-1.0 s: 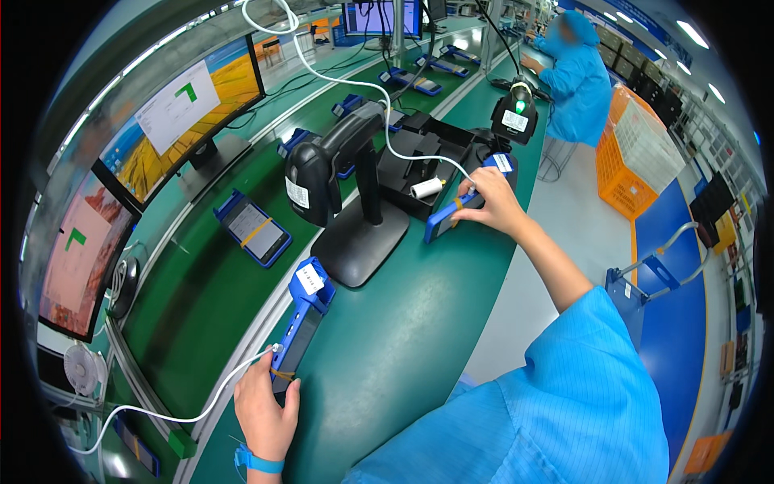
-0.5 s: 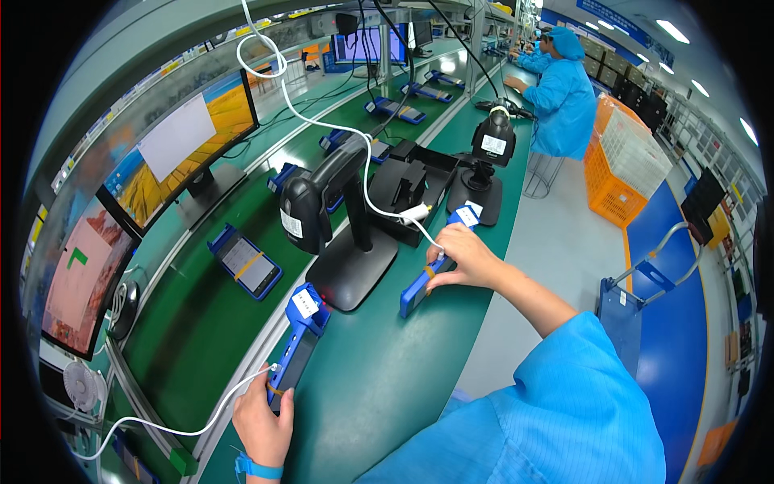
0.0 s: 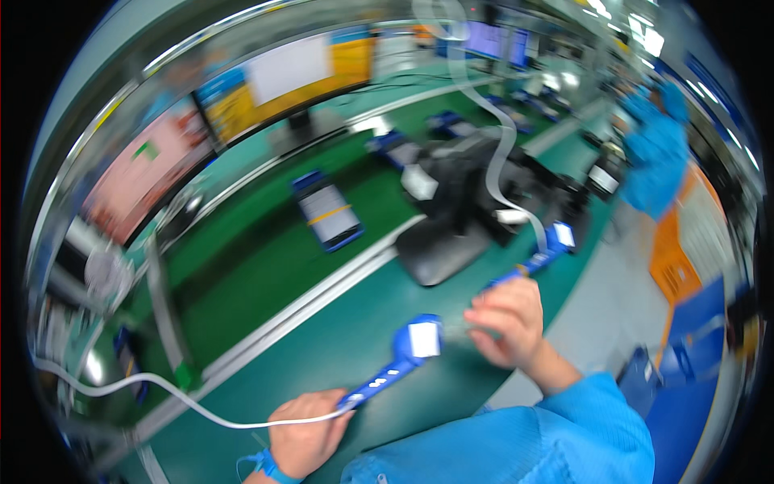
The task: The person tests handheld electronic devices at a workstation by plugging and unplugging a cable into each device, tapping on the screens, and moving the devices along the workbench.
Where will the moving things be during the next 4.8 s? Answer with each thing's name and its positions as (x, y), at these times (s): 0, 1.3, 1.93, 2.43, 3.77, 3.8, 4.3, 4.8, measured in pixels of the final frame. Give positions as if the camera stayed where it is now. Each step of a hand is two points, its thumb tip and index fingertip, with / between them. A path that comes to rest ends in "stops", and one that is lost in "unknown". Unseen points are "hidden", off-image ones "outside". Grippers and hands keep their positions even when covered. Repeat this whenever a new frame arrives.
blue handheld terminal with yellow band: (389, 370) (145, 352) (133, 368) stops
blue handheld terminal with yellow band: (328, 213) (328, 213) (328, 213) (328, 213) (317, 342) (313, 348) (314, 357) (322, 343)
white cable: (181, 397) (185, 389) (162, 396) (160, 396) (192, 393) (187, 387) (191, 368) (195, 364)
left hand: (350, 413)/(343, 396) (138, 362)/(142, 363) (260, 262)/(252, 245) (307, 238)/(285, 220) (272, 378)/(274, 347) (253, 381)/(265, 350) (254, 365)/(276, 361) outside/(337, 478)
right hand: (462, 331)/(468, 313) (331, 420)/(341, 411) (322, 425)/(336, 413) (321, 427)/(332, 416) (327, 404)/(310, 398) (324, 388)/(307, 381) (324, 346)/(317, 342) (316, 335)/(312, 330)

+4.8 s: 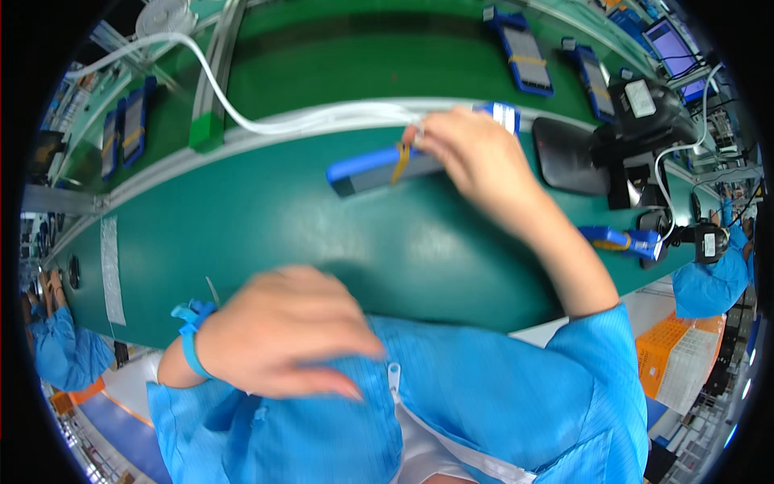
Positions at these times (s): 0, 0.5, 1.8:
white cable: (230, 109) (253, 113) (261, 109)
left hand: (363, 393)/(357, 345) (397, 446)/(390, 409) (382, 395)/(376, 370)
right hand: (420, 144)/(416, 135) (407, 127)/(403, 123) (414, 137)/(407, 110)

